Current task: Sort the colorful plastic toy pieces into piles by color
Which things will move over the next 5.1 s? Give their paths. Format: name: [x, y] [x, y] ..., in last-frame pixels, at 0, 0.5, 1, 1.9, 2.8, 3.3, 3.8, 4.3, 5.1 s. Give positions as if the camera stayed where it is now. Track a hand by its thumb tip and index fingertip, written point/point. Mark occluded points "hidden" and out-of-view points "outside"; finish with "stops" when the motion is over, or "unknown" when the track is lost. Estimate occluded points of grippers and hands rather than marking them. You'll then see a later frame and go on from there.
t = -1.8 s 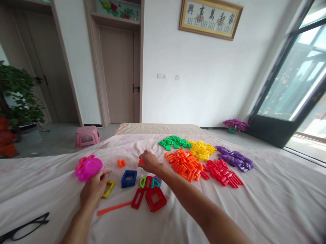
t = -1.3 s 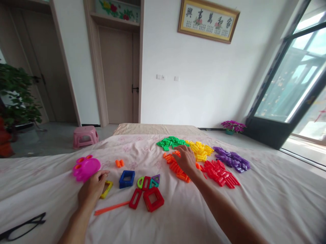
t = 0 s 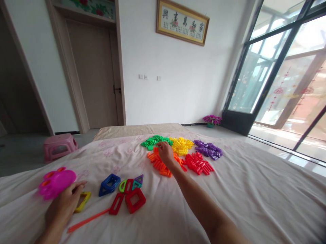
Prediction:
small orange plastic block: [159, 147] [157, 174] [157, 174] [161, 169] hidden hidden hidden hidden hidden
stack of blue square magnetic tiles: [110, 184] [110, 184] [110, 184] [110, 184] [110, 184] [110, 184] [109, 184] [109, 184] [135, 163]
left hand: [83, 183]/[85, 183] [81, 182]/[83, 182] [89, 180]/[88, 175] [87, 193]/[88, 185] [89, 193]/[90, 185] [89, 192]/[92, 180] unknown
right hand: [159, 147]/[156, 145] [168, 181]/[157, 179] [165, 181]/[156, 178] [158, 170]/[156, 162] [152, 184]/[144, 186] stops

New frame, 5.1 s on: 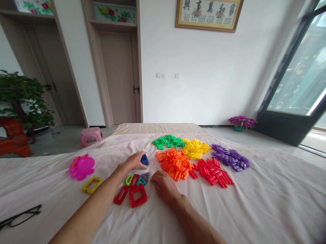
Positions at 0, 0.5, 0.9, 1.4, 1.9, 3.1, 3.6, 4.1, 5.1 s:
stack of red square magnetic tiles: [138, 195] [138, 195] [138, 195] [138, 195] [139, 192] [147, 180] [142, 178] [143, 179] [143, 174]
joined multicolor magnetic tiles (triangles, half circle, rectangles): [133, 182] [133, 182] [128, 188] [121, 193] [110, 216] [100, 202] stops
left hand: [145, 168]/[147, 154] [142, 164]/[144, 153] [141, 182]/[147, 175] [128, 186]/[134, 183] [129, 209]/[130, 191] [141, 188]/[143, 173] [142, 189]/[141, 173] [142, 187]/[142, 172] [142, 181]/[140, 168]
right hand: [158, 183]/[150, 183] [157, 182]/[149, 181] [154, 189]/[142, 181] [136, 211]/[135, 187] [137, 209]/[139, 180] [149, 173]/[146, 173] [143, 180]/[142, 171] [145, 188]/[144, 169] [146, 182]/[144, 164]

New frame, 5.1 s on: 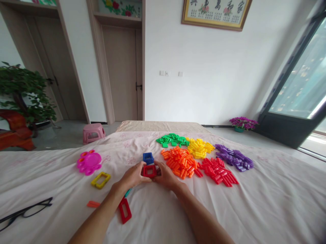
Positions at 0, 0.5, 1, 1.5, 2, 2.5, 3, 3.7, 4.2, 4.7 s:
stack of yellow square magnetic tiles: [101, 180] [101, 180] [101, 180] [103, 179] [113, 169] [134, 149] [148, 148] stops
left hand: [150, 178]/[146, 165] [149, 155]/[148, 153] [146, 161]/[145, 155] [98, 189]/[108, 175] [114, 176]/[117, 166] [133, 155]/[136, 147] [150, 148]/[150, 145] [124, 174]/[127, 170] [142, 171]/[145, 169] [139, 164]/[138, 165]
right hand: [153, 179]/[151, 162] [157, 176]/[151, 161] [160, 173]/[155, 157] [150, 178]/[149, 164] [149, 178]/[148, 165] [154, 177]/[152, 164] [152, 176]/[152, 163] [152, 174]/[151, 163] [152, 177]/[150, 165] [152, 173]/[152, 163]

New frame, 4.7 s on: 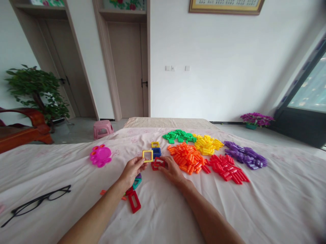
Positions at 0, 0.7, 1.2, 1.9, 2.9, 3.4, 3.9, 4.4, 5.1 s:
left hand: [146, 159]/[146, 160] [156, 172]/[157, 171] [159, 170]/[157, 163] [159, 173]/[155, 164] [144, 174]/[148, 162] [151, 174]/[152, 157] [153, 172]/[155, 160] [152, 171]/[155, 158] [135, 164]/[137, 160]
right hand: [159, 167]/[159, 158] [163, 160]/[165, 151] [162, 162]/[164, 151] [160, 166]/[162, 153] [160, 175]/[158, 163] [156, 172]/[158, 159] [157, 173]/[158, 159] [158, 174]/[159, 158] [158, 177]/[159, 157]

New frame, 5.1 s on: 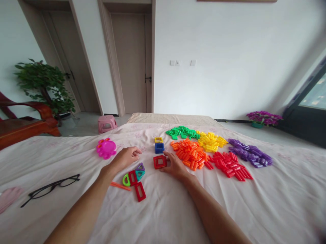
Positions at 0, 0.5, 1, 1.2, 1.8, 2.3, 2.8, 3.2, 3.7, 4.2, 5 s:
left hand: [139, 157]/[141, 154] [148, 170]/[153, 164] [152, 161]/[152, 156] [148, 159]/[148, 156] [150, 163]/[151, 158] [152, 164]/[152, 161] [153, 165]/[153, 162] [153, 166]/[153, 162] [152, 167]/[153, 158] [157, 166]/[156, 158] [163, 164]/[162, 156]
right hand: [161, 170]/[163, 152] [159, 170]/[159, 154] [159, 169]/[159, 153] [162, 166]/[162, 154] [158, 165]/[158, 152] [155, 168]/[158, 151] [157, 166]/[158, 153] [156, 169]/[158, 152] [157, 170]/[158, 153] [160, 165]/[163, 150] [164, 167]/[165, 152]

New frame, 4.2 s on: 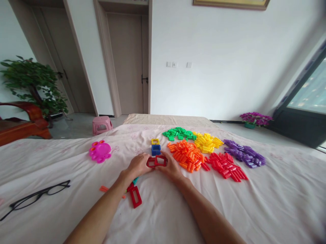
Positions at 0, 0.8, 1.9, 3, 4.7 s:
stack of red square magnetic tiles: [157, 161] [159, 161] [155, 162] [150, 162] [149, 162]
left hand: [153, 168]/[152, 160] [159, 167]/[159, 158] [149, 165]/[150, 157] [135, 148]/[133, 151] [145, 169]/[147, 161]
right hand: [157, 167]/[160, 152] [161, 170]/[162, 154] [160, 170]/[162, 158] [153, 168]/[153, 155] [149, 170]/[151, 155]

